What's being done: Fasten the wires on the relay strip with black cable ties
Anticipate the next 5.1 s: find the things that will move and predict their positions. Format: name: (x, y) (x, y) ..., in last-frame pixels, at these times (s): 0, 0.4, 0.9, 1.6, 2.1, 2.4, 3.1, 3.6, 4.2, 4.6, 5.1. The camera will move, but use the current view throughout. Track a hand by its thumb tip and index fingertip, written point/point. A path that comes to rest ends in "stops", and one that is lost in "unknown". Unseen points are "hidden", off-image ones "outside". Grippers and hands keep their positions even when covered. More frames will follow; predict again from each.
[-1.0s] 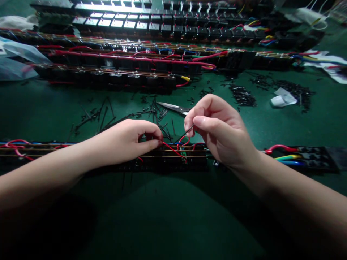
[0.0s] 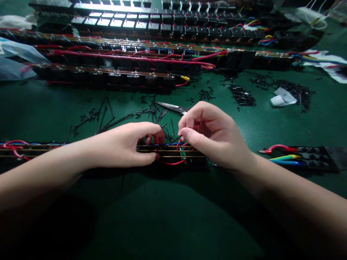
black cable tie: (176, 139) (169, 147) hidden hidden hidden hidden hidden hidden hidden hidden (165, 146)
left hand: (157, 155)/(159, 149) (157, 155)/(159, 150) (162, 152)/(163, 149) (165, 150)/(162, 150) (164, 151)/(161, 151) (163, 152)/(161, 152) (163, 146)/(168, 146) (161, 142)/(166, 142) (154, 136)/(164, 146) (158, 140)/(168, 132) (159, 140)/(162, 144)
right hand: (180, 131)/(188, 132) (173, 146)/(177, 151) (168, 159)/(169, 167) (166, 158)/(167, 167) (168, 151)/(167, 159) (168, 154)/(166, 160) (166, 160)/(166, 167) (167, 150)/(166, 158) (167, 147)/(175, 159) (169, 145)/(173, 156) (168, 149)/(170, 153)

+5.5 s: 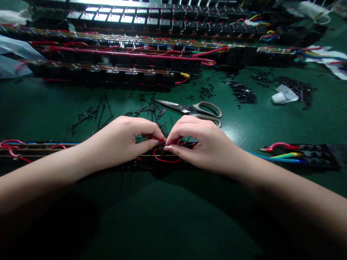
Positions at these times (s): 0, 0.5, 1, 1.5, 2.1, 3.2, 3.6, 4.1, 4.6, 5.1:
black cable tie: (165, 144) (165, 144) (167, 145) hidden hidden (169, 140) (167, 137) (167, 152) (163, 140) (160, 137)
left hand: (158, 140)/(162, 145) (157, 140)/(162, 146) (159, 138)/(161, 144) (160, 139)/(163, 143) (161, 139)/(163, 144) (154, 137)/(163, 144) (158, 140)/(161, 144) (160, 144)/(163, 146) (156, 137)/(163, 141) (158, 137)/(160, 138)
right hand: (166, 147)/(168, 148) (166, 146)/(168, 147) (170, 144)/(169, 148) (172, 142)/(170, 147) (172, 142)/(173, 145) (177, 134)/(175, 142) (167, 133)/(175, 133) (172, 127)/(180, 127) (175, 124)/(181, 125) (174, 124)/(182, 126)

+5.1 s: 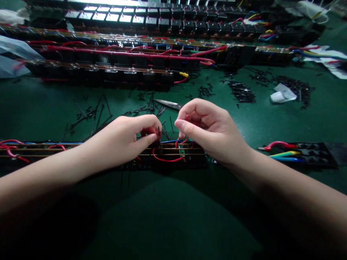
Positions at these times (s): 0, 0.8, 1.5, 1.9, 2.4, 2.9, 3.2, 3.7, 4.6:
left hand: (157, 136)/(159, 137) (142, 123)/(143, 112) (138, 121)/(140, 121) (138, 118)/(137, 122) (143, 120)/(146, 119) (141, 123)/(140, 125) (138, 118)/(135, 123) (141, 120)/(141, 119) (136, 121)/(133, 123)
right hand: (173, 123)/(180, 125) (173, 125)/(179, 126) (173, 125)/(179, 126) (172, 125)/(178, 126) (171, 127)/(175, 128) stops

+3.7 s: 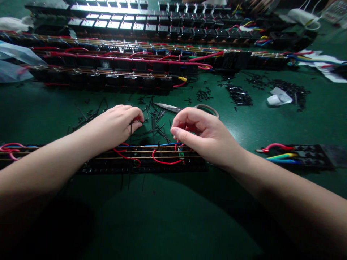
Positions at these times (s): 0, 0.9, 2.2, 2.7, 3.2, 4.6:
black cable tie: hidden (141, 124) (163, 137) (166, 138) (172, 130) (188, 134)
left hand: (141, 124)/(141, 122) (136, 125)/(133, 126) (157, 137)/(149, 140) (162, 147)/(162, 141) (161, 142)/(160, 140) (157, 135)/(154, 139)
right hand: (170, 131)/(174, 133) (171, 131)/(174, 133) (166, 137)/(168, 138) (167, 131)/(175, 132) (175, 118)/(182, 122) (192, 100)/(196, 110)

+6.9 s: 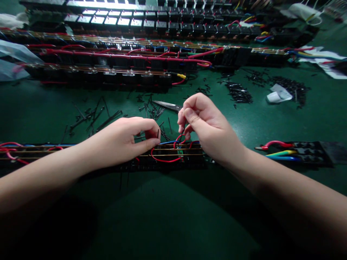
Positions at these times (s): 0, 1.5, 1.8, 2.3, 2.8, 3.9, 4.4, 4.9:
black cable tie: (183, 131) (184, 150) (182, 151) hidden hidden (179, 143) (181, 138) (184, 138)
left hand: (159, 140)/(156, 142) (159, 139)/(157, 142) (142, 149)/(163, 153) (165, 126)/(170, 133) (166, 135)/(172, 144) (176, 131)/(171, 137) (172, 136)/(175, 138) (173, 138)/(177, 139)
right hand: (182, 109)/(186, 114) (191, 149)/(189, 154) (187, 151)/(185, 158) (181, 146)/(182, 150) (183, 152)/(183, 157) (185, 145)/(182, 146) (188, 136)/(184, 139) (188, 135)/(185, 136)

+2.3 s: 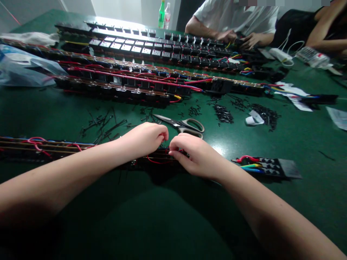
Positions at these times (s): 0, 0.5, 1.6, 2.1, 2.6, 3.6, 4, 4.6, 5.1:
left hand: (161, 134)/(164, 141) (160, 142)/(164, 150) (169, 139)/(164, 144) (165, 143)/(167, 145) (166, 145)/(169, 146) (166, 144)/(168, 146) (166, 143)/(166, 145) (166, 143)/(167, 145) (166, 141)/(171, 145)
right hand: (171, 151)/(171, 154) (171, 155)/(171, 159) (174, 151)/(172, 152) (177, 144)/(174, 146) stops

